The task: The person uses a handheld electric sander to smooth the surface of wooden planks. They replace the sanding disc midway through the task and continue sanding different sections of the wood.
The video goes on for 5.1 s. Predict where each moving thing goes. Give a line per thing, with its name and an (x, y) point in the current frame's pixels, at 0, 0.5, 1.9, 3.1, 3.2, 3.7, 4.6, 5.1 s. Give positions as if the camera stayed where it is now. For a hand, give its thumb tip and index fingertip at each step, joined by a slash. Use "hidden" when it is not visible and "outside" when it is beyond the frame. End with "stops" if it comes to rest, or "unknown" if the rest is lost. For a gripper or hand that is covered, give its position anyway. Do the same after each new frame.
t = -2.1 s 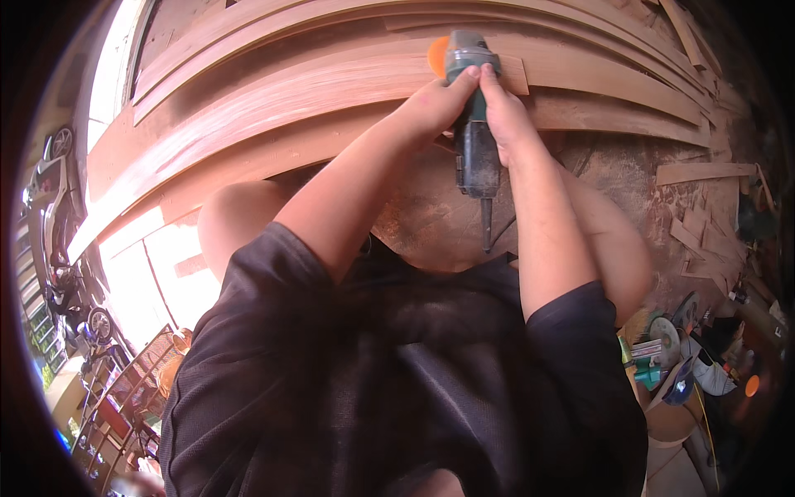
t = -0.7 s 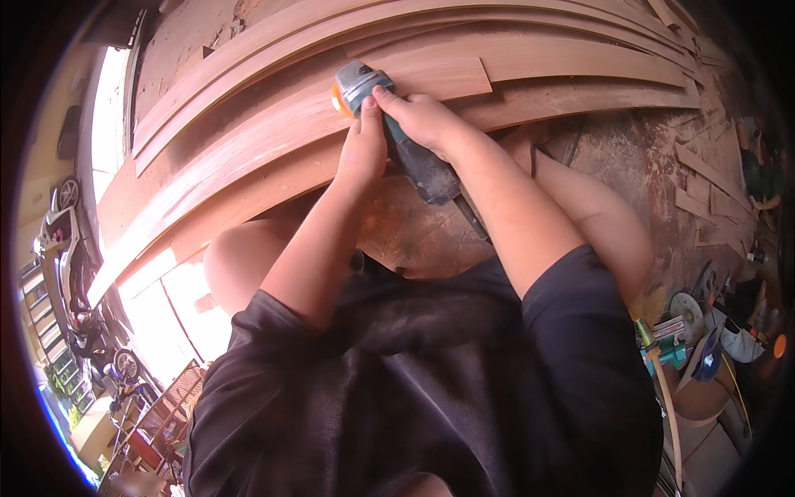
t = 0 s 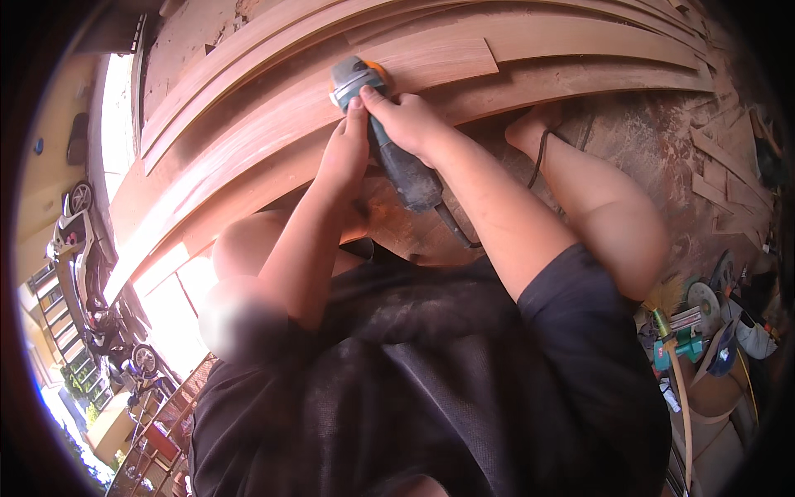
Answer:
teal electric sander with orange pad: (388, 134) (495, 125) (425, 132) (357, 143) (371, 138) (500, 105) (507, 94) (338, 132)
left hand: (359, 98)/(377, 117) (490, 83)/(481, 108) (405, 93)/(414, 112) (318, 117)/(347, 126) (336, 112)/(364, 123) (493, 59)/(485, 88) (501, 51)/(497, 85) (298, 108)/(327, 115)
right hand: (364, 91)/(379, 113) (497, 80)/(483, 102) (413, 87)/(412, 112) (320, 110)/(353, 123) (338, 103)/(366, 120) (504, 59)/(488, 82) (510, 49)/(492, 75) (303, 97)/(328, 117)

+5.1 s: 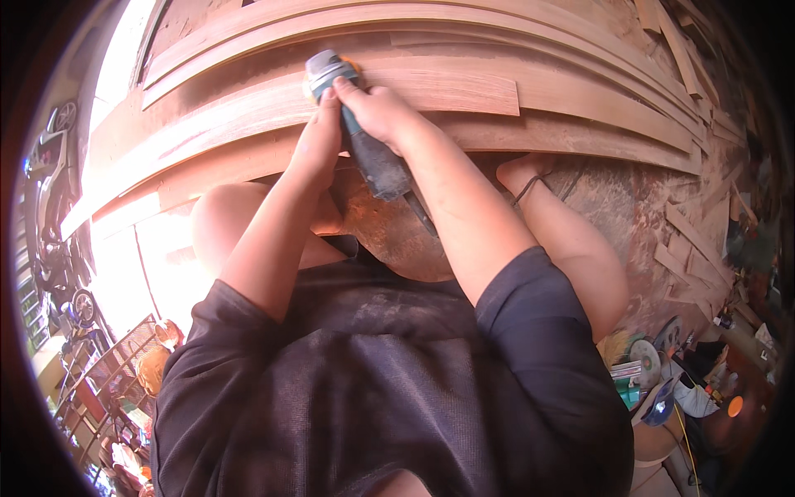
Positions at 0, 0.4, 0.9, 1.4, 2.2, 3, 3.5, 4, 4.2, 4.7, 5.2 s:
teal electric sander with orange pad: (359, 127) (477, 149) (437, 151) (484, 163) (690, 230) (672, 218) (672, 218) (672, 224) (671, 226) (670, 225) (673, 220)
long pale wooden plank: (261, 106) (261, 106) (261, 106) (261, 106) (282, 97) (540, 80) (485, 59) (490, 81) (519, 73) (497, 4) outside
long reddish wooden plank: (553, 91) (553, 91) (553, 91) (553, 91) (553, 91) (553, 91) (553, 91) (553, 91) (553, 91) (553, 91) (417, 78)
left hand: (333, 90)/(351, 106) (471, 111)/(469, 130) (431, 112)/(427, 133) (484, 126)/(478, 146) (253, 145)/(251, 89) (570, 103)/(566, 70) (380, 99)/(360, 45) (366, 110)/(375, 89) (367, 95)/(384, 72) (469, 23)/outside (348, 111)/(355, 72)
right hand: (341, 81)/(351, 109) (481, 105)/(466, 130) (441, 106)/(427, 128) (495, 122)/(474, 141) (716, 263)/(701, 215) (696, 246)/(685, 207) (696, 244)/(683, 204) (694, 248)/(684, 210) (694, 252)/(684, 211) (695, 247)/(686, 209) (698, 249)/(690, 207)

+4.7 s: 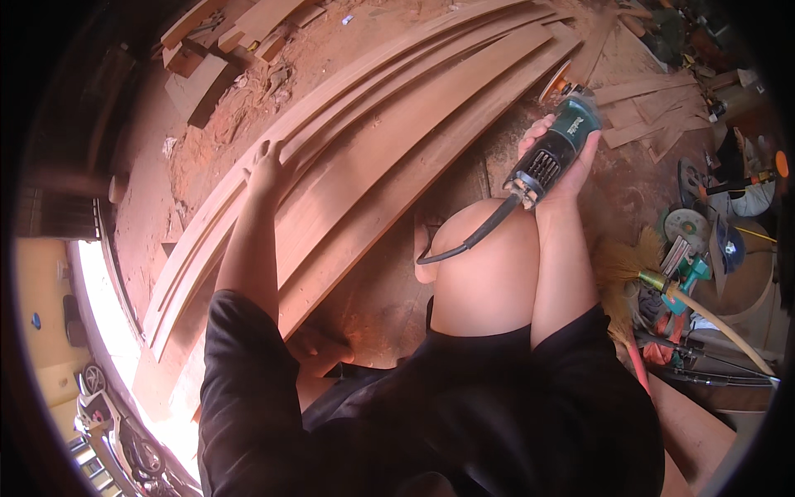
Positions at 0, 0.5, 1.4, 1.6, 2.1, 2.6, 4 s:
teal electric sander with orange pad: (555, 144) (555, 136) (556, 140) (552, 141) (547, 148) (565, 164) (571, 150)
long pale wooden plank: (298, 124) (247, 171) stops
long reddish wooden plank: (342, 180) (299, 228) (312, 220) (327, 202) (347, 173) (292, 177) (292, 212)
left hand: (292, 162)/(275, 142) (282, 284)/(263, 257) (257, 263)/(256, 274) (258, 268)/(256, 277) (250, 267)/(251, 278) (176, 329)/(172, 343) (280, 268)/(251, 241)
right hand: (598, 131)/(552, 116) (603, 128)/(554, 110) (602, 126)/(547, 112) (598, 131)/(545, 118) (598, 141)/(548, 125) (611, 155)/(573, 135) (612, 142)/(575, 122)

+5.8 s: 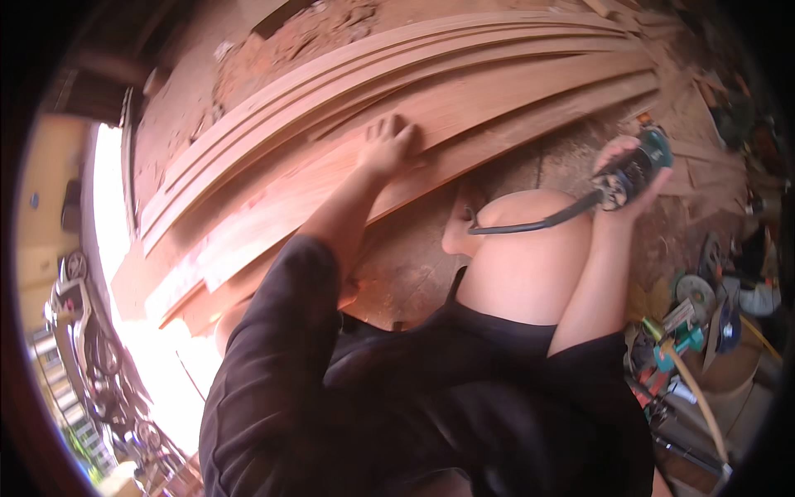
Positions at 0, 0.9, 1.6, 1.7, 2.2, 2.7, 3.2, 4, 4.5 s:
teal electric sander with orange pad: (634, 168) (614, 127) (374, 207) (376, 207) (348, 198) (307, 217) (380, 168) (345, 254) (342, 321)
long reddish wooden plank: (416, 122) (376, 130) (289, 199) stops
left hand: (400, 160)/(397, 132) (320, 188)/(297, 160) (396, 257)/(383, 227) (407, 289)/(386, 245) (377, 257)/(372, 239) (360, 266)/(350, 253) (321, 235)/(323, 225) (279, 226)/(301, 207) (287, 282)/(316, 267)
right hand: (673, 174)/(639, 140) (669, 123)/(606, 91) (368, 165)/(364, 189) (373, 158)/(370, 181) (326, 169)/(342, 183) (276, 201)/(297, 210) (358, 130)/(368, 151) (310, 260)/(322, 248) (375, 378)/(360, 324)

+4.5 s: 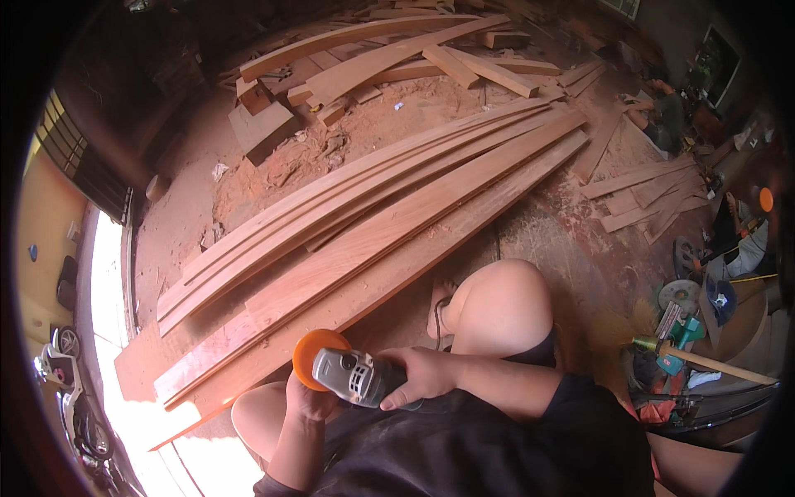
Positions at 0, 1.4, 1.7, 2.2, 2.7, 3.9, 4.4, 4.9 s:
teal electric sander with orange pad: (352, 375) (377, 271) (349, 251) (281, 283) (306, 301) (311, 307) stops
round red sanding disc: hidden (603, 408) (603, 408) (591, 403) (611, 404) (287, 273) (290, 288) (289, 288)
left hand: (303, 350)/(327, 339) (369, 193)/(332, 192) (335, 220)/(307, 212) (270, 238)/(258, 248) (293, 260)/(282, 269) (280, 277)/(289, 269) (260, 276)/(288, 269) (257, 274)/(286, 267)
right hand: (384, 409)/(366, 374) (514, 281)/(513, 270) (576, 408)/(578, 414) (557, 419)/(566, 418) (597, 419)/(596, 426) (291, 247)/(290, 249) (300, 263)/(301, 263) (298, 264)/(298, 260)

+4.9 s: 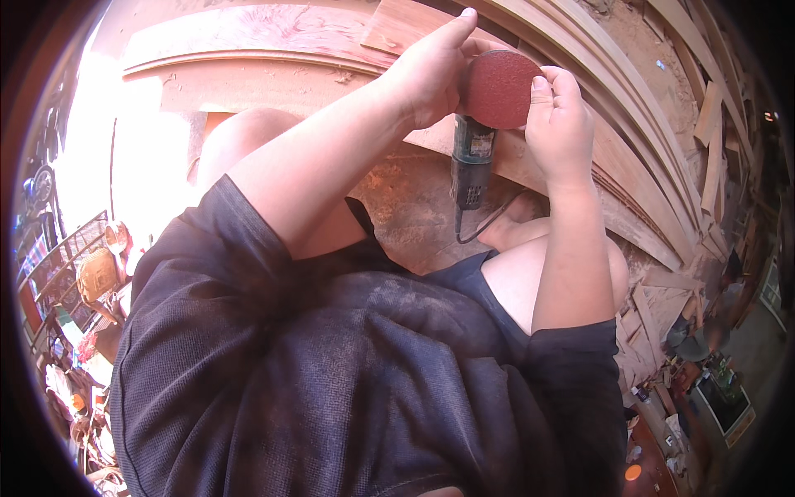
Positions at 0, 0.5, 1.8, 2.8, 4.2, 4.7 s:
left hand: (469, 9)/(512, 53) (466, 7)/(507, 54) (496, 40)/(505, 56) (488, 41)/(498, 53) (488, 54)/(494, 56) (484, 50)/(493, 57)
right hand: (536, 78)/(538, 71) (531, 74)/(540, 81) (521, 84)/(527, 97) (453, 117)/(535, 74) (466, 116)/(517, 78) (509, 72)/(495, 69)

